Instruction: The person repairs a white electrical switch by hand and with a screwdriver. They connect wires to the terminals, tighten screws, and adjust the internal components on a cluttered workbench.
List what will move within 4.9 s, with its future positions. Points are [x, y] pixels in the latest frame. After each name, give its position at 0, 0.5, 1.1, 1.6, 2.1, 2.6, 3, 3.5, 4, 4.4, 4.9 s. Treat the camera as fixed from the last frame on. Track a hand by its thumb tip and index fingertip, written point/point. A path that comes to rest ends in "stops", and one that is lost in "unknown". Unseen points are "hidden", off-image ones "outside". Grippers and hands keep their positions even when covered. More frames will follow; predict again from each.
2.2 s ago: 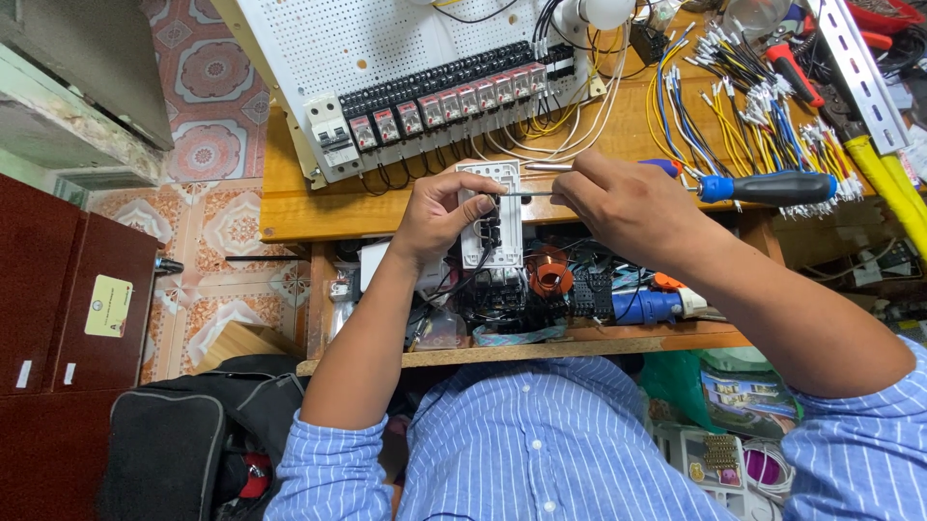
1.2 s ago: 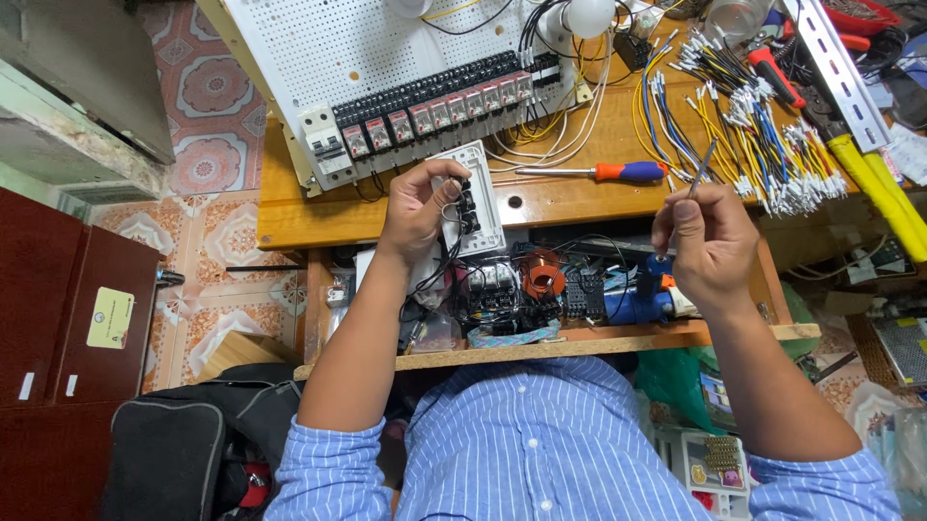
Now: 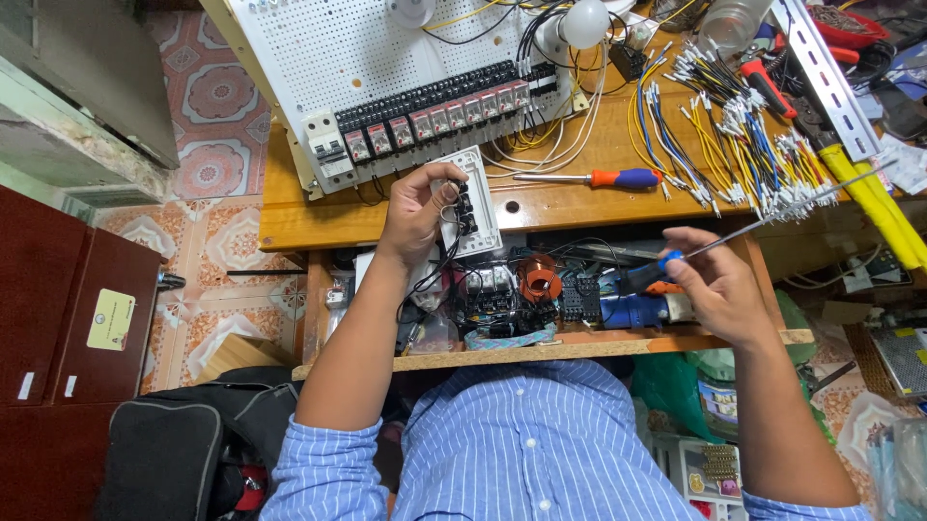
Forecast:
white electrical switch with black terminals: [468, 203] [473, 208] [471, 217] [471, 222] [471, 222] [471, 222] [472, 222] [473, 223] stops
long blue and black screwdriver: [678, 260] [678, 250] [656, 246] [651, 242] [651, 240] [651, 239] [650, 238] [652, 237] [658, 230] [661, 224] [657, 235]
left hand: [455, 184]/[462, 177] [462, 188]/[470, 183] [469, 197]/[477, 189] [469, 203]/[477, 197] [470, 204]/[478, 198] [470, 204]/[478, 197] [470, 204]/[479, 197] [472, 206]/[480, 199] [478, 209]/[485, 204] stops
right hand: [671, 266]/[666, 234] [672, 267]/[691, 237] [673, 264]/[683, 247] [672, 249]/[682, 238] [674, 244]/[683, 234] [673, 244]/[683, 234] [674, 243]/[682, 231] [677, 241]/[686, 231] [690, 250]/[697, 221] [686, 240]/[697, 217] [682, 261]/[697, 231]

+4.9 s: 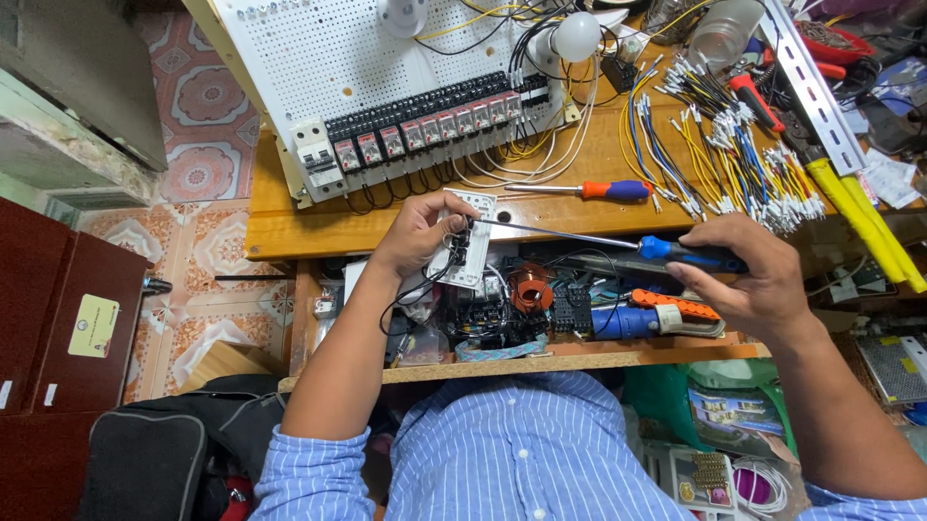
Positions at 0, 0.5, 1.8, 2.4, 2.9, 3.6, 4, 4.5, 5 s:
white electrical switch with black terminals: [462, 240] [465, 248] [473, 233] [467, 220] [468, 220] [475, 225] [464, 220] [463, 222] [461, 201]
long blue and black screwdriver: [647, 247] [651, 257] [879, 178] [720, 274] [639, 307] [633, 295] stops
left hand: [469, 217]/[476, 216] [474, 227]/[482, 223] [470, 217]/[477, 202] [456, 202]/[461, 195] [462, 201]/[467, 193] [467, 197]/[471, 187] [464, 199]/[466, 186] [464, 200]/[467, 188] [455, 202]/[458, 173]
right hand: [672, 273]/[687, 244] [676, 268]/[678, 255] [882, 226]/[900, 202] [758, 297]/[745, 270] [681, 317]/[664, 298] unknown

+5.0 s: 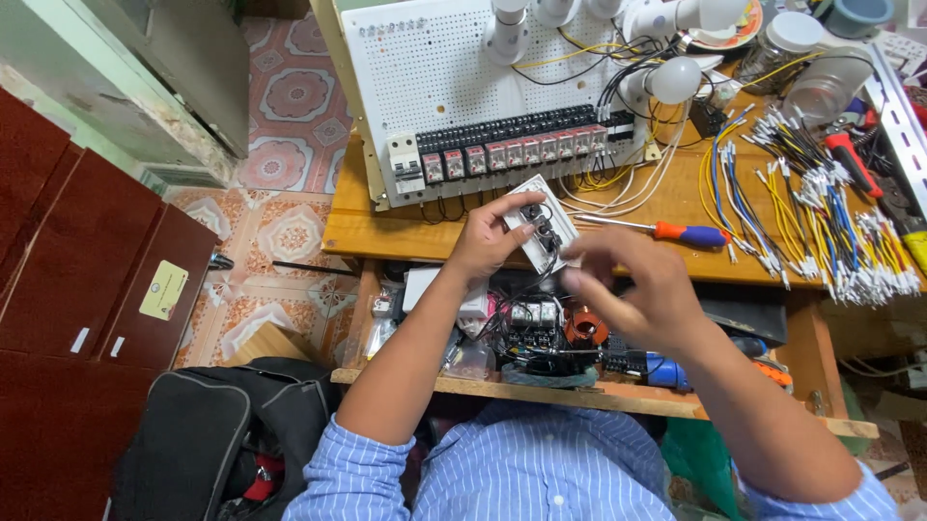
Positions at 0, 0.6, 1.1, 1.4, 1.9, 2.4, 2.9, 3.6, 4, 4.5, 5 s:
white electrical switch with black terminals: [542, 226] [543, 227] [540, 225] [529, 222] [531, 217] [531, 215] [522, 223] [533, 243] [530, 243] stops
left hand: [536, 226]/[543, 198] [537, 222]/[542, 203] [537, 215]/[542, 197] [522, 206]/[529, 194] [517, 209]/[525, 201] [534, 223]/[526, 197] [540, 227]/[532, 201] [554, 233]/[549, 211] [489, 189]/[486, 182] [386, 360]/[384, 323] [422, 326]/[418, 323]
right hand: [569, 285]/[564, 262] [559, 223]/[560, 221] [561, 225]/[552, 224] [570, 225]/[572, 204] [563, 240]/[570, 199] [562, 238]/[569, 200] [556, 245]/[567, 207] [583, 229]/[580, 226] [587, 224]/[585, 221] [581, 233]/[579, 233] [567, 237]/[566, 235]

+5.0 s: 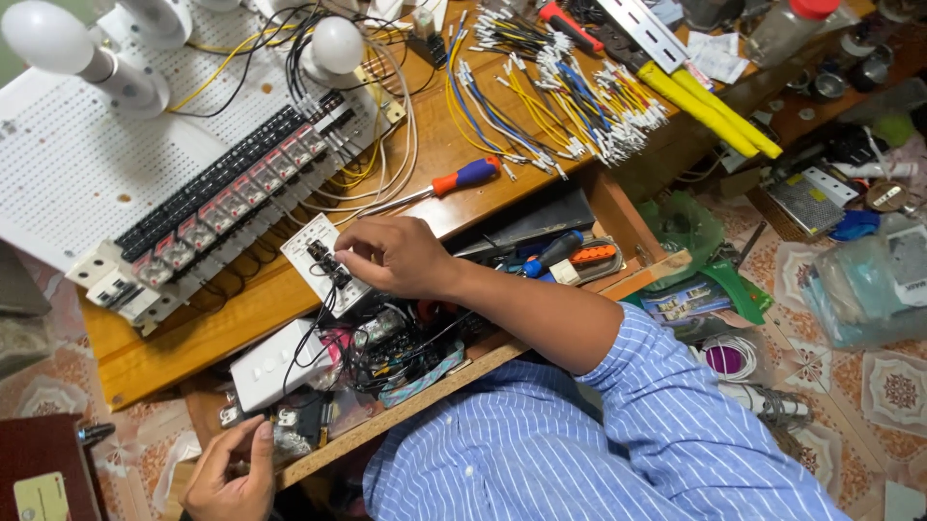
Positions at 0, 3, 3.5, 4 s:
left hand: [262, 422]/[259, 419] [269, 426]/[261, 420] [271, 425]/[262, 418] [283, 430]/[272, 403]

